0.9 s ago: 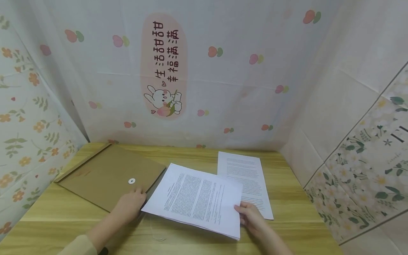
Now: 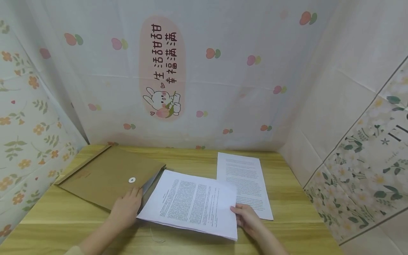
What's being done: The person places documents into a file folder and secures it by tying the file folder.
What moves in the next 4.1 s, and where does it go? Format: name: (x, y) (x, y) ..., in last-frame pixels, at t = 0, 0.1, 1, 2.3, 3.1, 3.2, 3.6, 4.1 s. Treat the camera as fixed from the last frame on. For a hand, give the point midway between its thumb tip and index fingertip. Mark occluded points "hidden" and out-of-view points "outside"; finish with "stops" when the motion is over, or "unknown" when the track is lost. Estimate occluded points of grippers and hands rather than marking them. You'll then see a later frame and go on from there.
thick stack of printed white pages: (191, 203) (191, 201) (185, 195) (166, 196) (159, 193) (158, 193) (156, 190) (158, 184)
left hand: (139, 202) (140, 203) (145, 206) (146, 206) (146, 207) (146, 207) (147, 208) (150, 208)
right hand: (230, 208) (229, 205) (221, 195) (188, 198) (172, 194) (170, 194) (163, 192) (158, 189)

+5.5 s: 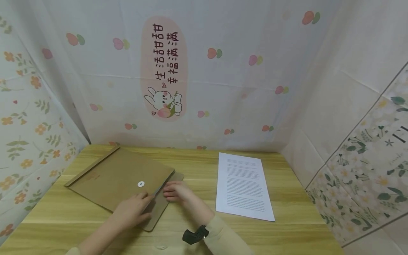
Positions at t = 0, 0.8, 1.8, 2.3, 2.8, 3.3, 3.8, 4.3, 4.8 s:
thin stack of printed white pages: (243, 183) (243, 183) (243, 183) (243, 185) (237, 186) (230, 186) (227, 181) (214, 161) (213, 156)
left hand: (153, 208) (179, 189) (205, 179) (211, 178) (212, 182) (214, 188) (210, 182) (201, 169) (201, 167)
right hand: (168, 187) (217, 178) (264, 184) (269, 187) unknown

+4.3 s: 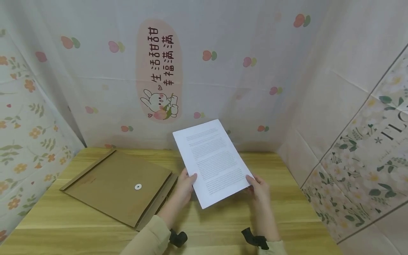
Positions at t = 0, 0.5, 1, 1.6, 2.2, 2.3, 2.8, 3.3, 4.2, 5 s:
thin stack of printed white pages: (211, 161) (210, 156) (213, 167) (213, 182) (207, 188) (207, 190) (203, 198) (202, 202) (195, 197) (187, 196)
left hand: (198, 170) (198, 167) (181, 164) (175, 173) (163, 177) (161, 179) (155, 200) (146, 208) stops
right hand: (249, 176) (234, 177) (242, 184) (247, 189) (244, 196) (243, 198) (240, 205) (239, 209) (230, 200) (221, 197)

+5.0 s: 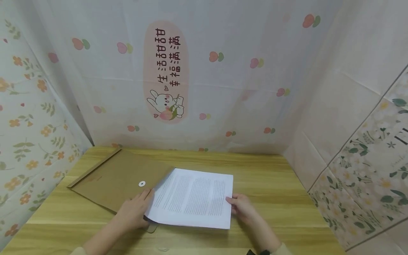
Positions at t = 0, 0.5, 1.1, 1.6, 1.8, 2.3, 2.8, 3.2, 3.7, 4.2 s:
thin stack of printed white pages: (192, 197) (187, 194) (176, 202) (170, 201) (166, 199) (164, 196) (163, 189) (162, 188) hidden hidden
left hand: (151, 208) (152, 208) (152, 208) (155, 212) (155, 212) (157, 212) (158, 211) (157, 211) (158, 213) (153, 211)
right hand: (226, 199) (220, 193) (198, 207) (181, 205) (175, 202) (170, 201) (165, 194) (161, 191) (167, 190) (180, 184)

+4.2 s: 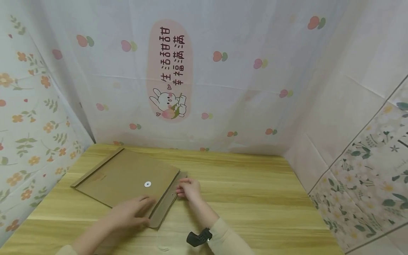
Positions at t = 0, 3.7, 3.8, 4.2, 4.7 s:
brown string-tie file folder: (126, 181) (178, 160) (182, 158) (195, 147) (200, 156)
left hand: (154, 210) (128, 167) (132, 167) (149, 170) (155, 165)
right hand: (181, 184) (227, 171) unknown

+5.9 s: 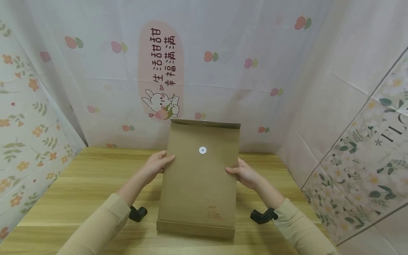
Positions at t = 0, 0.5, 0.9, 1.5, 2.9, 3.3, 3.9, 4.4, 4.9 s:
brown string-tie file folder: (200, 175) (195, 175) (194, 175) (192, 177) stops
left hand: (177, 156) (171, 147) (170, 144) (163, 121) (170, 136) (170, 136) (175, 135) (175, 132) (167, 132)
right hand: (227, 163) (228, 155) (235, 140) (231, 130) (225, 138) (224, 131) (209, 129) (204, 126) (202, 154)

